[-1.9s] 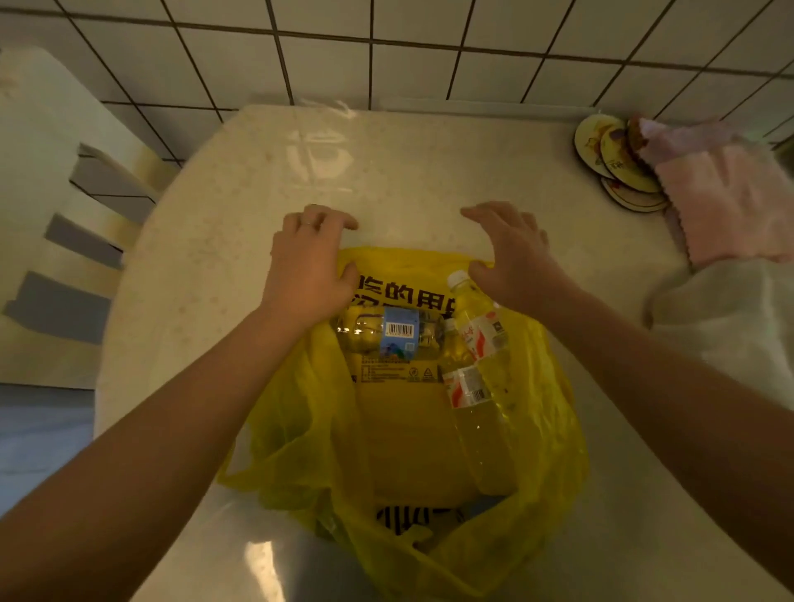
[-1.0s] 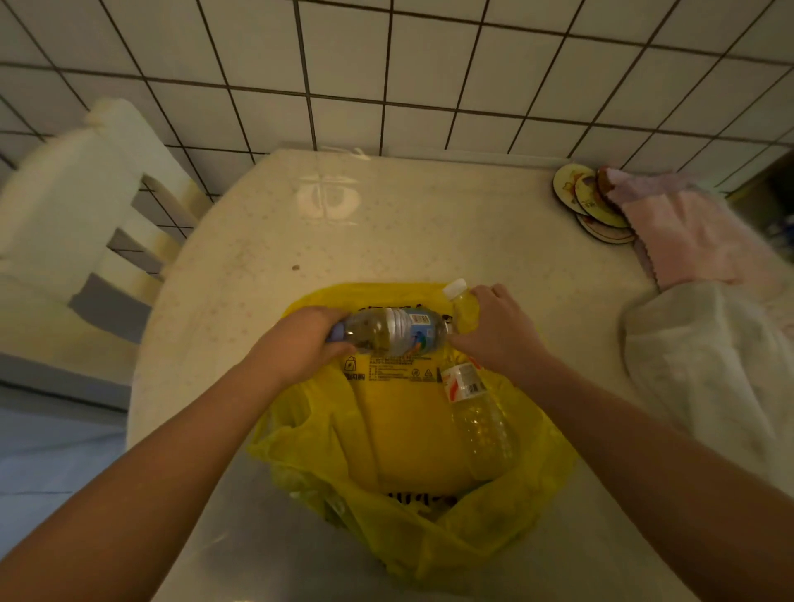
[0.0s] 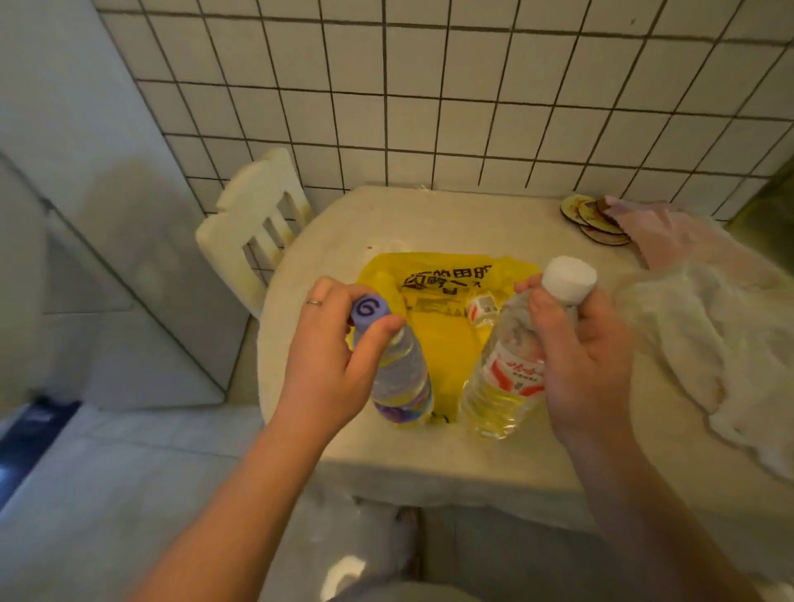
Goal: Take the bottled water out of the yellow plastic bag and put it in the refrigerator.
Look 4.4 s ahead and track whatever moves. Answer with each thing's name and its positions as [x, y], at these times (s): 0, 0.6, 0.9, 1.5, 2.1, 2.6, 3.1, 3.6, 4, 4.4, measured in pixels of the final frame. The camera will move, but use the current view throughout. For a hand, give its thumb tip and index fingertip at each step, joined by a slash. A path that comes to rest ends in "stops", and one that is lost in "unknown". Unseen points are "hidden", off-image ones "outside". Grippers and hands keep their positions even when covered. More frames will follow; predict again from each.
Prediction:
blue-capped water bottle: [395, 366] outside outside outside outside outside outside outside outside outside
water bottle with red and white label: [521, 354] hidden hidden outside outside outside outside outside outside outside
left hand: [390, 313]/[380, 309] outside outside outside outside outside outside outside outside outside
right hand: [539, 293]/[525, 287] [13, 569]/[25, 538] outside outside outside outside outside outside outside outside

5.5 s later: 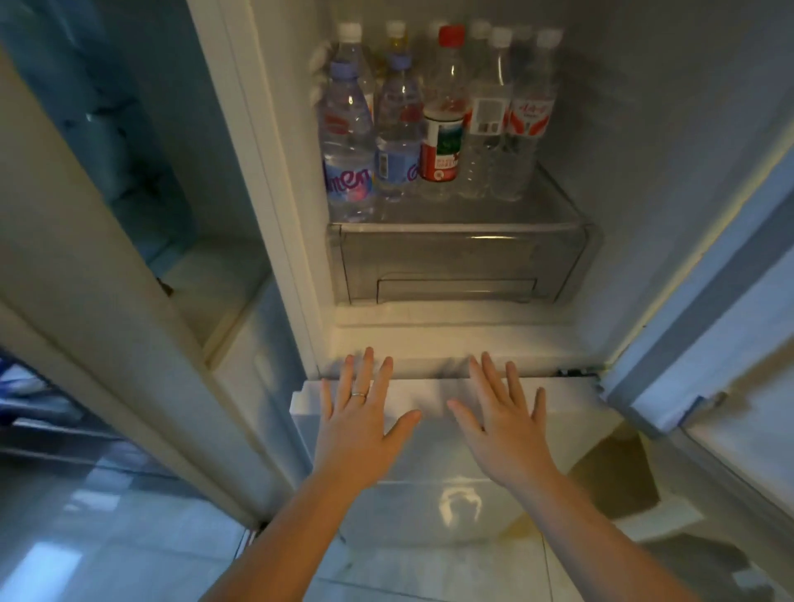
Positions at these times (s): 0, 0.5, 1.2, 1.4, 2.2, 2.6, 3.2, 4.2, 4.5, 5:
left hand: [416, 407]/[385, 354] [456, 591]/[391, 517] outside outside outside outside outside outside outside outside
right hand: [454, 397]/[472, 354] [489, 546]/[488, 474] outside outside outside outside outside outside outside outside

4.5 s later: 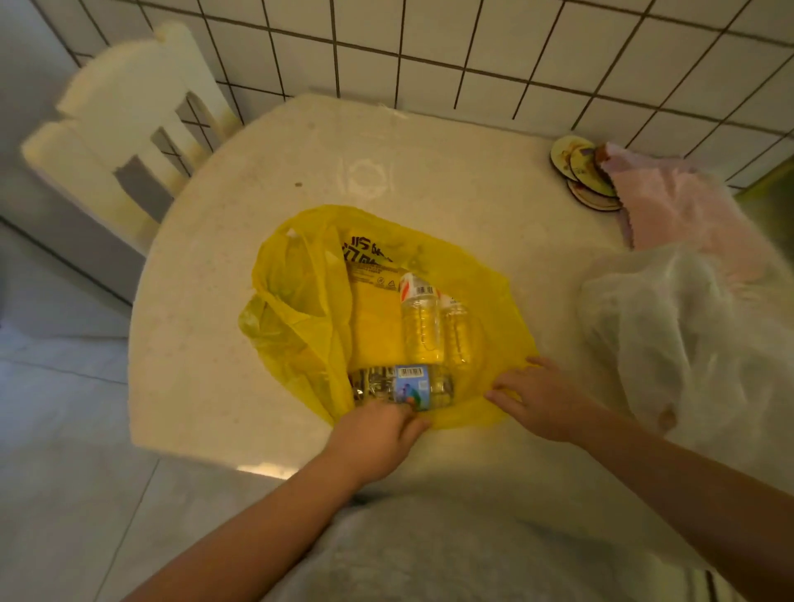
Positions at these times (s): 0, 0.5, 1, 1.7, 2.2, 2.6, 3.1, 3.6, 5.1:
blue-capped water bottle: [399, 386] [401, 391] [389, 398] [385, 383] [361, 396] [185, 578] hidden hidden outside
water bottle with red and white label: [422, 318] [419, 310] [416, 315] [420, 275] [428, 294] [344, 422] outside outside outside
left hand: [427, 419]/[414, 419] [399, 406]/[368, 371] [355, 430]/[337, 414] [364, 368]/[340, 373] [339, 382]/[315, 376] [143, 528]/[100, 561] unknown
right hand: [483, 392]/[495, 394] [417, 342]/[407, 308] [434, 340]/[395, 325] [410, 293]/[422, 255] [489, 272]/[476, 266] [357, 489]/[326, 453] outside unknown

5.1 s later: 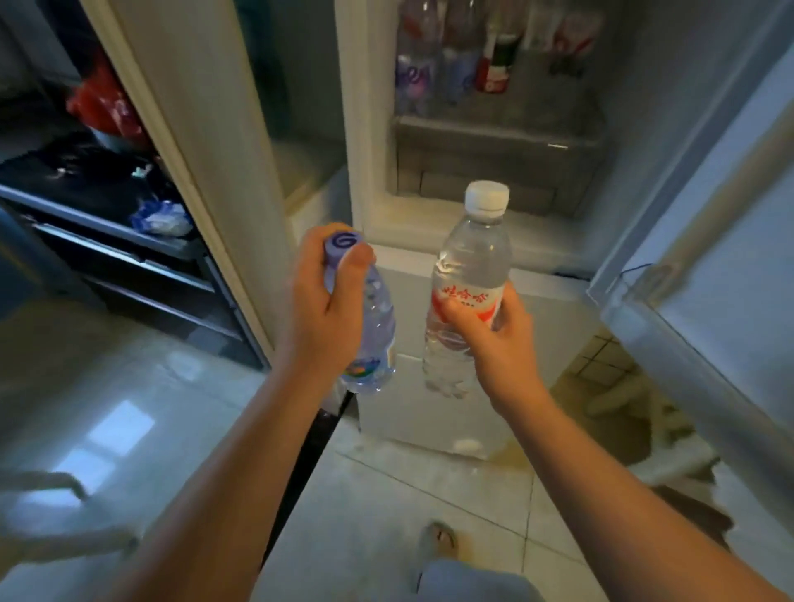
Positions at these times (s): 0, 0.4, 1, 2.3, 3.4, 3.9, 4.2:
blue-capped water bottle: [366, 320] [457, 61] [487, 11] [459, 50] stops
water bottle with red and white label: [466, 295] [539, 77] [534, 15] [503, 51] [505, 43] stops
left hand: [353, 244]/[357, 242] outside outside [464, 112]/[444, 86] [457, 227]/[432, 193] [419, 359]/[367, 315] [430, 460]/[367, 402]
right hand: [448, 297]/[459, 277] [516, 74]/[528, 75] [515, 13]/outside [492, 115]/[497, 95] [472, 222]/[499, 188] [444, 347]/[459, 297] [465, 442]/[477, 371]

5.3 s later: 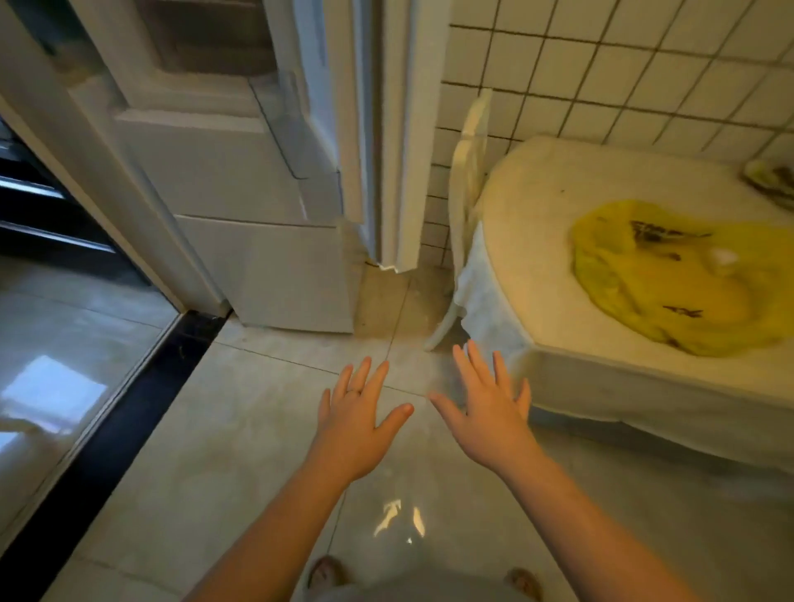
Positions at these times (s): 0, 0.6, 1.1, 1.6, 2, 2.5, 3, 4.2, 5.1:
yellow plastic bag: [689, 279] [689, 279] [689, 279] [681, 275] [664, 281] [644, 286] [633, 291] [611, 273] [611, 273]
water bottle with white label: [726, 267] [726, 267] [726, 267] [726, 267] [734, 271] [699, 267] [661, 242] [732, 242] [734, 373]
blue-capped water bottle: hidden hidden hidden hidden hidden hidden [631, 243] [680, 243] [704, 421]
left hand: [407, 402]/[383, 358] [756, 417]/[704, 371] outside/[743, 321] [712, 304]/[688, 281] [660, 285]/[635, 259] [618, 264]/[604, 238] [562, 266]/[549, 260] [702, 255]/[681, 264] [750, 423]/[677, 414]
right hand: [434, 386]/[458, 341] [793, 405]/outside outside [747, 289]/[751, 276] [733, 287]/[755, 271] [705, 276]/[716, 259] [677, 241]/[676, 233] [757, 239]/[715, 248] [777, 382]/[723, 366]

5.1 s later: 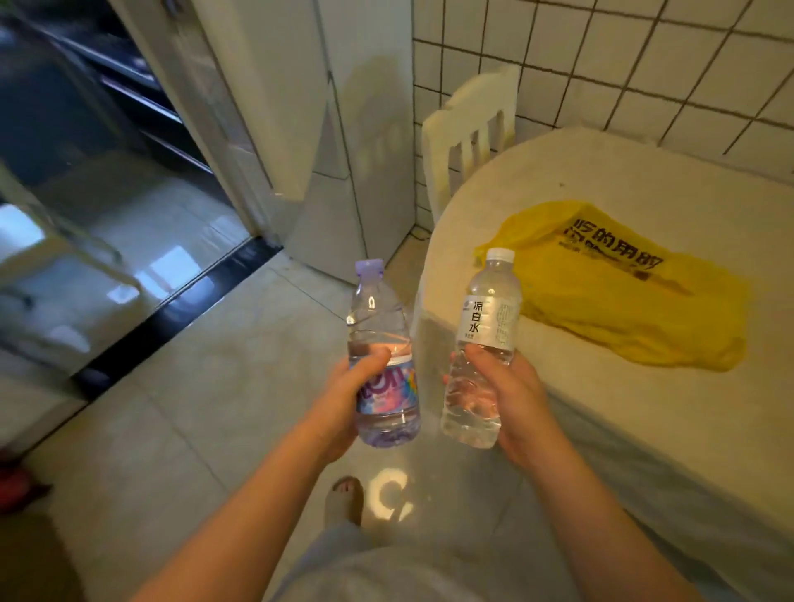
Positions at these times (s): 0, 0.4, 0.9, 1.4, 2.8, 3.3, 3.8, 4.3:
water bottle with white label: [483, 350] [231, 288] [83, 243] [77, 133] outside outside outside outside
blue-capped water bottle: [381, 356] [125, 313] outside [2, 140] outside outside outside outside
left hand: [395, 361]/[400, 360] [119, 311]/[158, 318] outside/[7, 268] outside/[30, 154] outside outside outside outside
right hand: [459, 346]/[465, 337] [186, 295]/[206, 285] [37, 239]/[65, 233] [47, 125]/[62, 123] outside outside outside outside

